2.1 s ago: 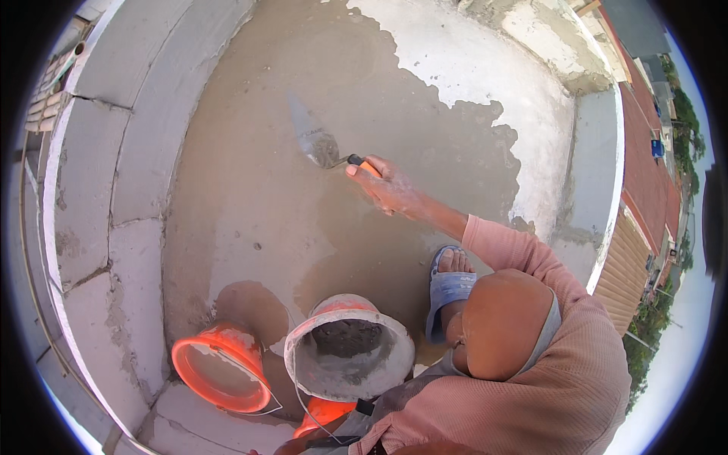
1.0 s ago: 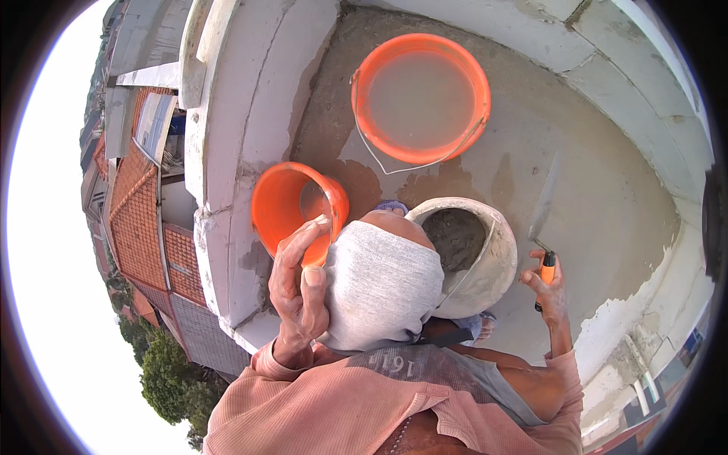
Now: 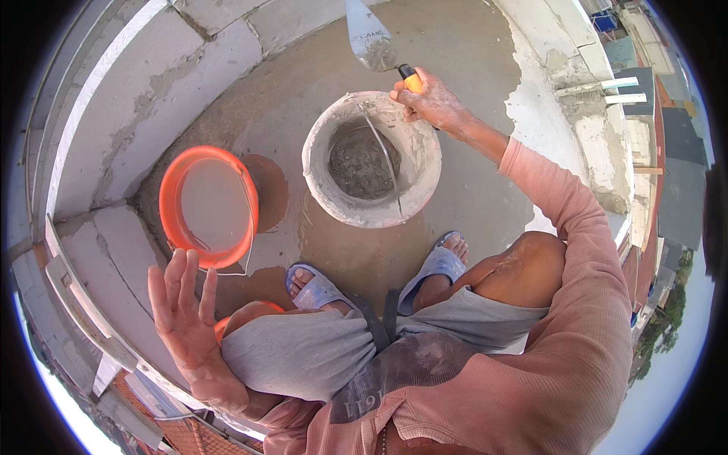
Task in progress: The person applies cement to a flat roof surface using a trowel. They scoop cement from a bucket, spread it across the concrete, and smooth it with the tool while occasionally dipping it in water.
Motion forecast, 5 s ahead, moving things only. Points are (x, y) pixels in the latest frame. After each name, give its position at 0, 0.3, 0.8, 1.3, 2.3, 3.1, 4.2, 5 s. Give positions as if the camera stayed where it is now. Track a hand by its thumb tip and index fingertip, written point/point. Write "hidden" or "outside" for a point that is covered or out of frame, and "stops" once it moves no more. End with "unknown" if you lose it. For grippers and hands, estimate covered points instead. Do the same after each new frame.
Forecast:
steel trowel with orange and black handle: (381, 55) (472, 111) (459, 143) (440, 95) (416, 120) (447, 98) (405, 139) (435, 175)
cement-coated bucket of mortar: (371, 159) (420, 157) (375, 154) (402, 114) (400, 114) (410, 112) (397, 104) (302, 78)
left hand: (211, 374)/(166, 259) (421, 195)/(351, 100) (332, 197)/(331, 194) (361, 133)/(363, 105) (361, 120)/(358, 92) (367, 127)/(365, 95) (356, 117)/(353, 100) (260, 99)/(258, 102)
right hand: (410, 96)/(420, 92) (494, 141)/(492, 148) (491, 185)/(490, 169) (468, 152)/(458, 122) (448, 164)/(440, 138) (451, 155)/(456, 122) (426, 166)/(412, 171) (453, 189)/(443, 196)

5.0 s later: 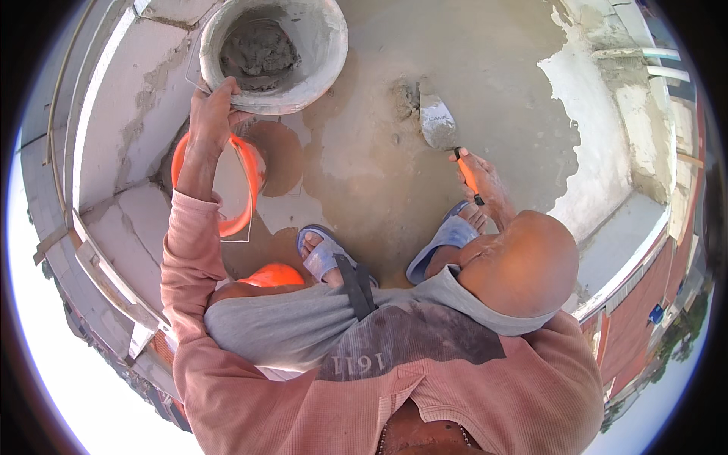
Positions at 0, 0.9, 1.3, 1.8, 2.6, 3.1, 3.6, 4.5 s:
steel trowel with orange and black handle: (441, 134) (456, 51) (356, 180) (463, 47) (413, 160) (378, 207) (418, 19) outside
cement-coated bucket of mortar: (273, 51) (248, 59) (230, 83) (222, 81) (196, 129) (179, 120) (171, 119) (161, 136)
left hand: (235, 80)/(235, 82) (211, 92)/(212, 93) (191, 120)/(193, 119) (171, 136)/(176, 131) (141, 200)/(151, 186) (136, 217)/(138, 199) (134, 217)/(133, 200) (132, 231)/(128, 211)
right hand: (460, 149)/(452, 157) (460, 64)/(469, 72) (372, 186)/(389, 188) (475, 65)/(488, 67) (436, 178)/(448, 171) (401, 221)/(410, 212) (426, 29)/(426, 48) (455, 6)/outside

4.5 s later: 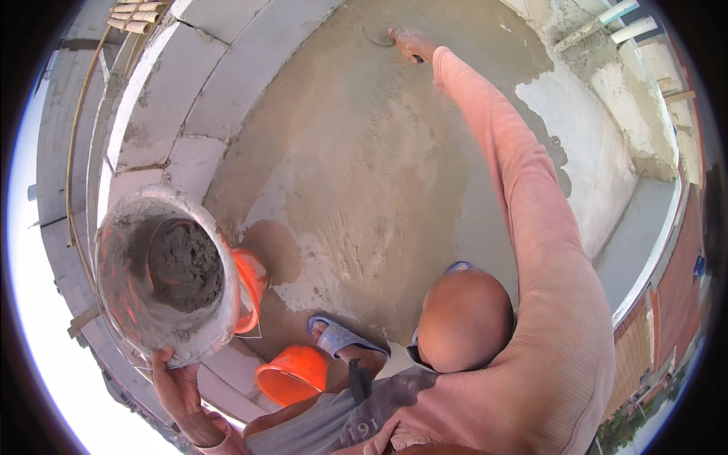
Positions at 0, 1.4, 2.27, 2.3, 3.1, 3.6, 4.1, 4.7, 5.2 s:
steel trowel with orange and black handle: (383, 36) (450, 75) (479, 15) (471, 10) (399, 111) (415, 162) (288, 193) (352, 153) (331, 193)
cement-coated bucket of mortar: (169, 273) (182, 252) (187, 262) (187, 266) (184, 254) (183, 257) (182, 253) (291, 189) (315, 182)
left hand: (165, 349)/(159, 330) (165, 325)/(158, 302) (170, 339)/(159, 316) (170, 341)/(159, 318) (165, 336)/(160, 318) (170, 337)/(162, 313) (172, 324)/(165, 303) (242, 225)/(233, 195) (264, 224)/(259, 177)
right hand: (406, 60)/(404, 44) (454, 77)/(464, 82) (477, 16)/(482, 15) (469, 11)/(475, 11) (410, 124)/(427, 124) (424, 181)/(433, 182) (308, 195)/(312, 187) (393, 199)/(390, 178) (358, 218)/(355, 195)

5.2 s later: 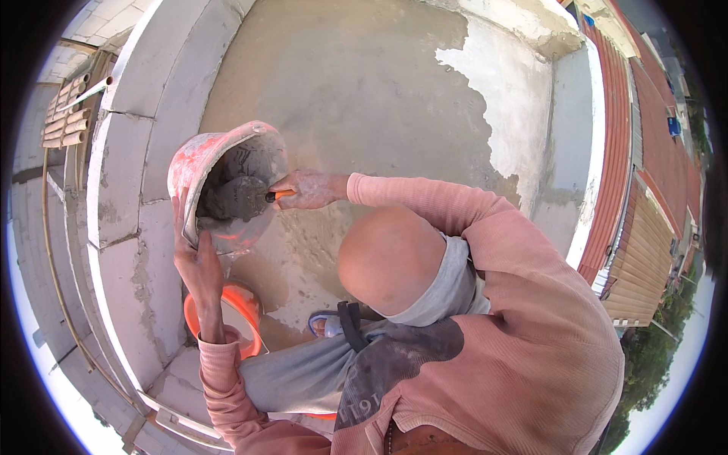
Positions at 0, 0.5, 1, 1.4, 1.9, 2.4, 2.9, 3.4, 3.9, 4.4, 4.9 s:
steel trowel with orange and black handle: (253, 197) (346, 148) (381, 161) (396, 86) (366, 98) (332, 206) (332, 218) (268, 134) (315, 188) (310, 42) (403, 54)
cement-coated bucket of mortar: (227, 185) (197, 173) (184, 185) (184, 191) (184, 197) (188, 204) (173, 240) (163, 258) (158, 242) (163, 235) (157, 245)
left hand: (202, 232)/(188, 199) (178, 225)/(170, 212) (170, 241)/(159, 232) (171, 247)/(164, 239) (172, 253)/(165, 245) (172, 248)/(170, 243) (157, 277)/(159, 275) (160, 313)/(153, 305) (158, 306)/(147, 296) stops
right hand: (280, 205)/(275, 191) (368, 175)/(364, 156) (411, 167)/(412, 156) (422, 82)/(430, 91) (386, 94)/(395, 111) (357, 204)/(363, 195) (353, 204)/(347, 193) (278, 130)/(288, 121) (330, 186)/(343, 183) (306, 81)/(305, 75) (385, 61)/(382, 67)

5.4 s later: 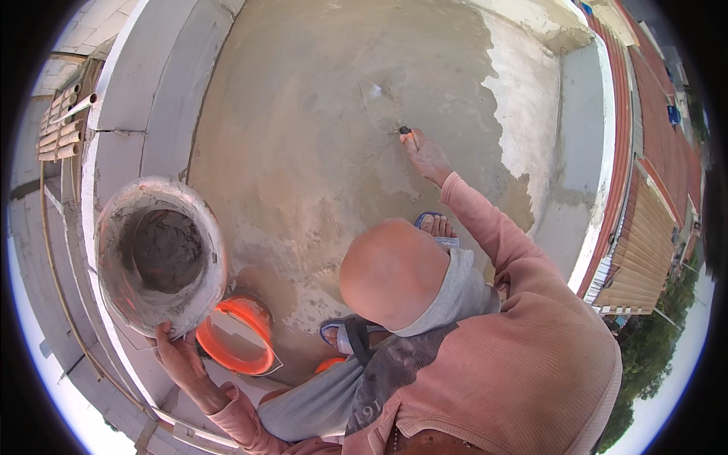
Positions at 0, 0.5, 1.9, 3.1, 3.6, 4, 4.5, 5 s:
steel trowel with orange and black handle: (391, 117) (364, 165) (224, 232) (220, 178) (229, 184) (246, 188) (259, 182) (232, 169)
cement-coated bucket of mortar: (162, 255) (167, 251) (225, 210) (228, 210) (231, 203) (231, 203) (240, 207) (238, 207)
left hand: (165, 322)/(156, 309) (167, 319)/(154, 305) (174, 228)/(195, 220) (205, 237)/(207, 230) (207, 228)/(211, 223) (211, 228)/(212, 220) (219, 231)/(210, 213) (218, 239)/(213, 223)
right hand: (405, 138)/(410, 139) (388, 176)/(393, 177) (270, 223)/(233, 232) (292, 168)/(250, 176) (285, 182)/(245, 185) (296, 179)/(259, 175) (305, 185)/(275, 175) (287, 183)/(263, 171)

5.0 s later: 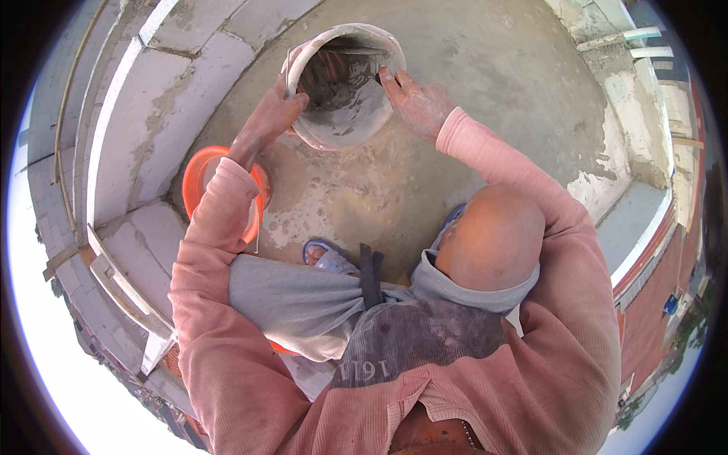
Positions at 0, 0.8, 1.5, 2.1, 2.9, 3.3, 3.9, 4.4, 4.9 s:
steel trowel with orange and black handle: (366, 53) (374, 81) (520, 182) (522, 278) (380, 36) (379, 74) (379, 35) (388, 29) (378, 76)
cement-coated bucket of mortar: (345, 86) (355, 63) (292, 68) (324, 57) (358, 59) (354, 60) (342, 52) (354, 43) (338, 48)
left hand: (305, 100)/(304, 83) (300, 94)/(327, 34) (247, 97)/(251, 102) (270, 91)/(272, 92) (303, 80)/(307, 67) (295, 69)/(293, 39) (289, 74)/(292, 58) (309, 65)/(304, 29) (286, 69)/(286, 64)
right hand: (405, 101)/(391, 77) (403, 97)/(405, 102) (524, 218)/(518, 208) (517, 306)/(528, 295) (421, 102)/(406, 69) (442, 101)/(406, 73) (429, 88)/(407, 59) (412, 77)/(408, 58) (429, 110)/(417, 112)

